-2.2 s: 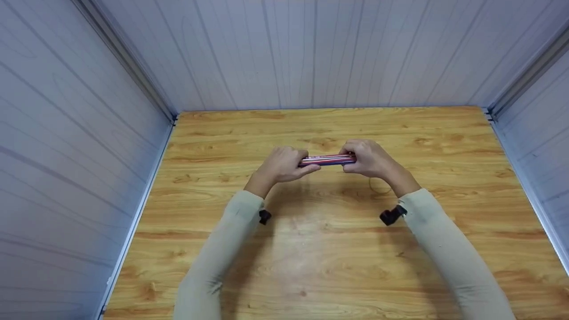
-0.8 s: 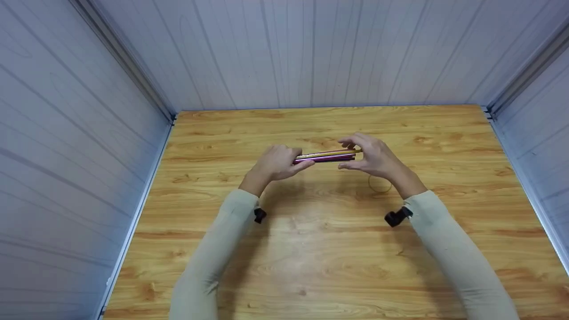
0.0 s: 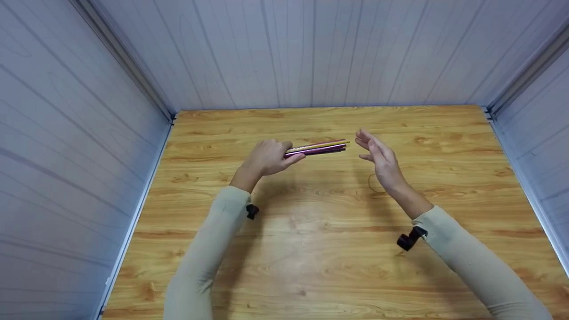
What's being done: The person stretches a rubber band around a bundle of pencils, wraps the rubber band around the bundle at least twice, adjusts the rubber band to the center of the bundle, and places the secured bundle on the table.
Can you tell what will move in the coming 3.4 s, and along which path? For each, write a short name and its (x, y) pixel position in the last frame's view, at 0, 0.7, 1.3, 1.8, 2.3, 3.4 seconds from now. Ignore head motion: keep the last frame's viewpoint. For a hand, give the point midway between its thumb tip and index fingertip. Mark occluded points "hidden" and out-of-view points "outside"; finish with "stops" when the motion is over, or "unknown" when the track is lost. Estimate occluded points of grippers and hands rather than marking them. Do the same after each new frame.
right hand: (363, 134) (350, 144) (352, 144) (350, 145) (355, 140) (366, 171)

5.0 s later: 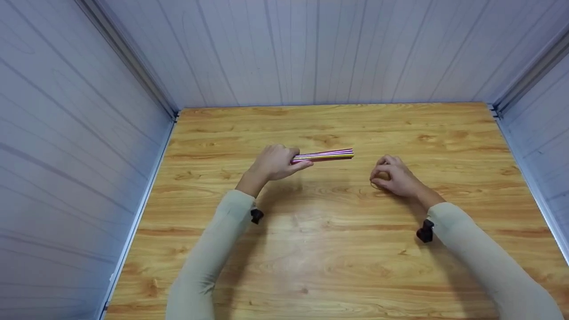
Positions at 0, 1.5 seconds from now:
thin yellow rubber band: (381, 180) (383, 150)
right hand: (368, 179) (387, 141)

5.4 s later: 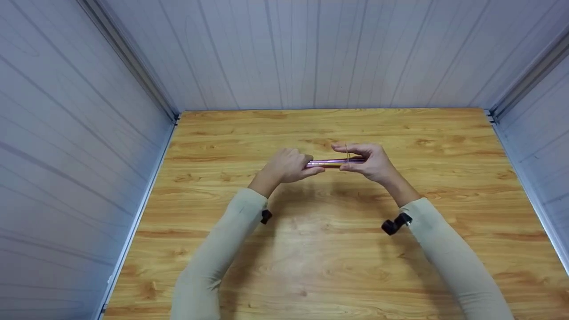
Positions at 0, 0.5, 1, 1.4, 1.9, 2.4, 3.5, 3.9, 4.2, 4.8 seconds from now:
bundle of colored pencils: (328, 164) (326, 167) (316, 155) (316, 142) (315, 133) (314, 128) (326, 152) (333, 159) stops
thin yellow rubber band: (348, 157) (349, 154) (344, 160) (340, 157) (348, 146) (351, 135) (360, 155) (357, 156) (355, 158) (353, 160)
left hand: (309, 169) (309, 173) (300, 163) (303, 154) (303, 147) (303, 143) (307, 155) (312, 160) (314, 161) (314, 166)
right hand: (334, 157) (339, 143) (336, 162) (331, 158) (339, 148) (359, 135) (351, 147) (342, 151) (340, 154) (339, 158)

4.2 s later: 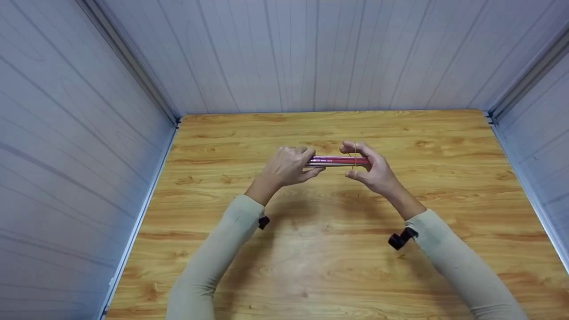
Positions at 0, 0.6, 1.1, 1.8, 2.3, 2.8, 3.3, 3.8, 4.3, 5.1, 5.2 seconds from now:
bundle of colored pencils: (332, 161) (332, 165) (329, 169) (321, 153) (322, 142) (318, 137) (313, 137) (317, 146) (322, 159) (326, 162) (326, 162)
thin yellow rubber band: (354, 159) (352, 161) (351, 163) (344, 156) (341, 153) (349, 142) (352, 140) (357, 148) (358, 159) (350, 161) (348, 161)
left hand: (314, 162) (314, 167) (313, 174) (306, 164) (311, 156) (307, 154) (302, 155) (303, 157) (301, 163) (305, 165) (305, 165)
right hand: (340, 155) (338, 160) (342, 153) (334, 161) (334, 160) (346, 146) (352, 139) (354, 141) (347, 152) (343, 159) (344, 160)

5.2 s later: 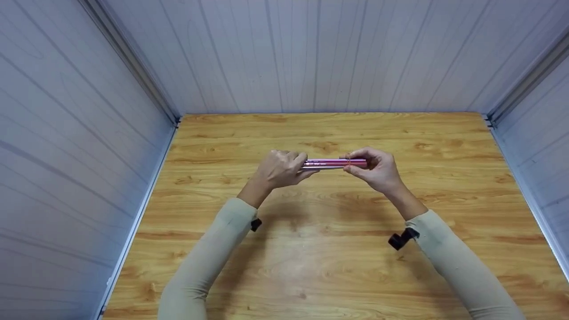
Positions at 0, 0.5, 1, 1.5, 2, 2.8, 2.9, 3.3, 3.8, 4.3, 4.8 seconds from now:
bundle of colored pencils: (326, 164) (328, 166) (324, 163) (327, 164) (328, 166) (330, 165) (331, 166) (333, 164) (336, 168) (338, 163) (342, 164)
left hand: (305, 166) (307, 168) (303, 166) (305, 168) (307, 169) (309, 169) (309, 169) (312, 168) (318, 171) (320, 161) (323, 164)

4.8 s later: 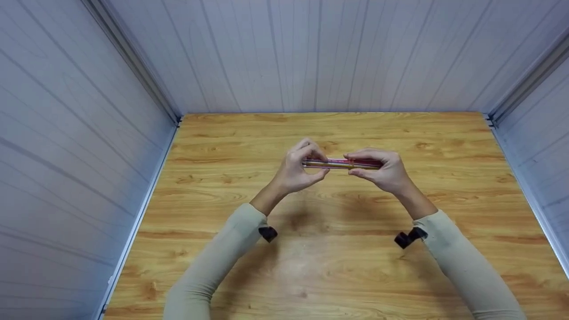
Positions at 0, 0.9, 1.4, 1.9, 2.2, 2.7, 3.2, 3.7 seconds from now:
thin yellow rubber band: (350, 164) (346, 164) (344, 168) (343, 167) (342, 166) (334, 164) (331, 161) (332, 156)

